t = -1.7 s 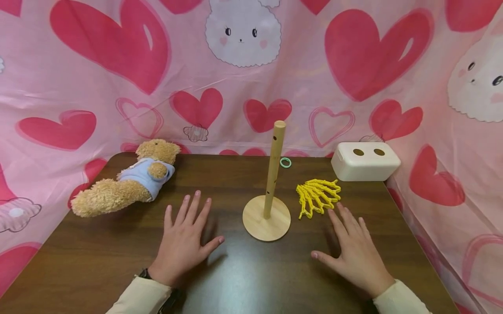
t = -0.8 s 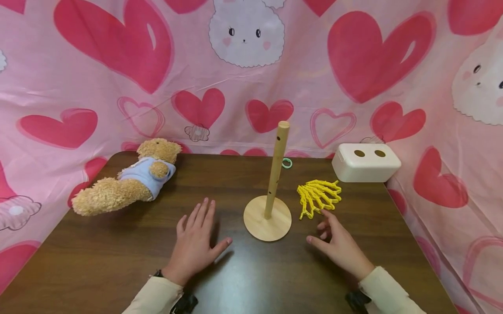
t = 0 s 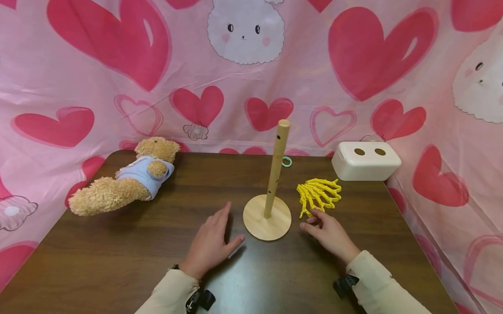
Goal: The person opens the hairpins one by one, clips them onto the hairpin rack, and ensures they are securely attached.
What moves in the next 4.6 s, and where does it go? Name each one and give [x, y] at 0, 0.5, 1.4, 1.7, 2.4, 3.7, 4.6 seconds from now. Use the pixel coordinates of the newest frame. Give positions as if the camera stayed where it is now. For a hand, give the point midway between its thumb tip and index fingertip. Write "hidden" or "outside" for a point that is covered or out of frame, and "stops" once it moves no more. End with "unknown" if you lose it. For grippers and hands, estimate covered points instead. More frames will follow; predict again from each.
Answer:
yellow branch-shaped hairpin: [303, 201] [294, 207] [293, 207] [293, 208] [295, 207] [291, 209] [289, 208]
left hand: [236, 222] [245, 219] [253, 216] stops

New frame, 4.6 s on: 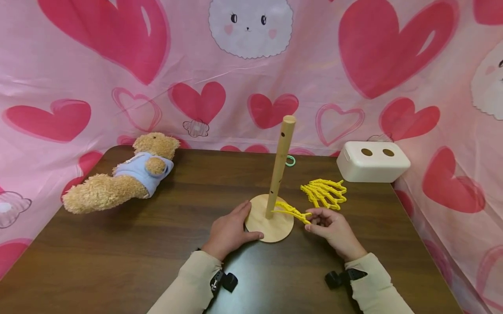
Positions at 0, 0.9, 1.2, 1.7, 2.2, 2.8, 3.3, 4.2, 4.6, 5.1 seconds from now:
yellow branch-shaped hairpin: [292, 210] [284, 209] [282, 209] [280, 209] [279, 209] stops
yellow branch-shaped hairpin: [314, 199] [314, 199] [314, 199] [314, 199] [314, 199] [314, 199] [314, 199] [302, 201] [301, 201] [298, 198]
right hand: [305, 222] [300, 217] [297, 217] [294, 217] [292, 217] [292, 216] [311, 206] [314, 211] [313, 213] [312, 209]

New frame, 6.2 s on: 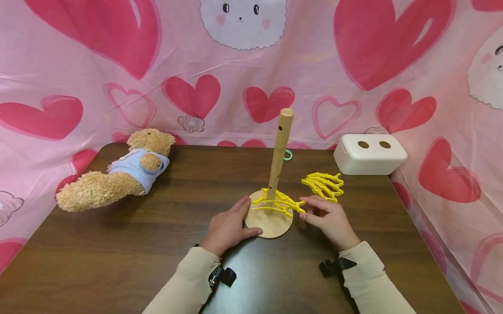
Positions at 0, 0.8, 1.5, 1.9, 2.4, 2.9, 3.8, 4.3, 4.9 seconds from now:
right hand: [301, 209] [301, 209] [292, 210] [290, 209] [292, 207] [292, 208] [310, 199] [323, 195] [317, 200]

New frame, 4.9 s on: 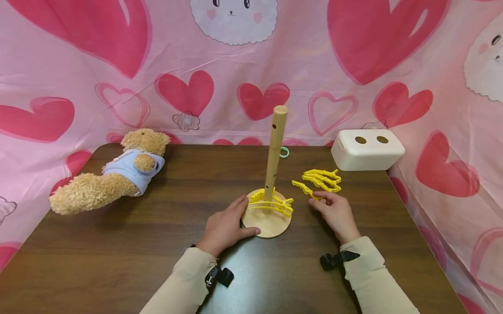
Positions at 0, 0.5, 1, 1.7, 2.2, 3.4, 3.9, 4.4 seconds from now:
yellow branch-shaped hairpin: [307, 190] [308, 192] [303, 189] [297, 190] [296, 191] [282, 195] [276, 194] [274, 194]
right hand: [313, 198] [319, 203] [317, 198] [316, 196] [316, 198] [299, 202] [293, 203] [290, 202]

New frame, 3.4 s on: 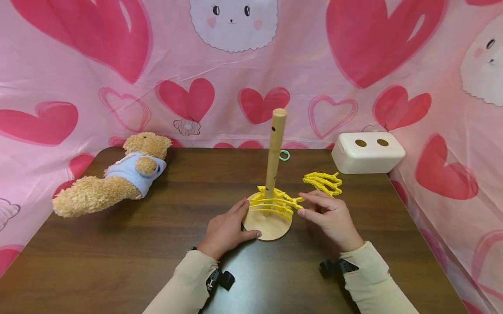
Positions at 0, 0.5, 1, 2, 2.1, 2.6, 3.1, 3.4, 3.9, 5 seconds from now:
right hand: [299, 204] [293, 205] [291, 205] [300, 200] [304, 198] [315, 192] [328, 190] [338, 192] [336, 198] [333, 193]

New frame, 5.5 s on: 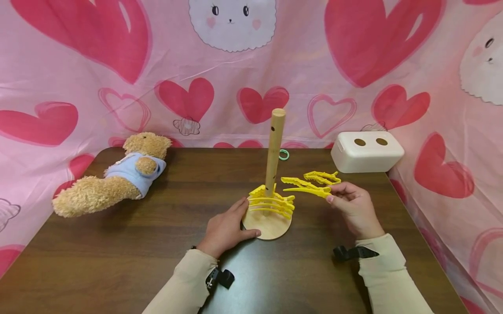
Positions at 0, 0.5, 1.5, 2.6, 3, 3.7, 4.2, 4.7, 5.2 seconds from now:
yellow branch-shaped hairpin: [307, 187] [296, 190] [283, 191] [277, 193] stops
right hand: [328, 193] [315, 197] [301, 198] [296, 199] [305, 193] [318, 188] [328, 184] [338, 186] [339, 192]

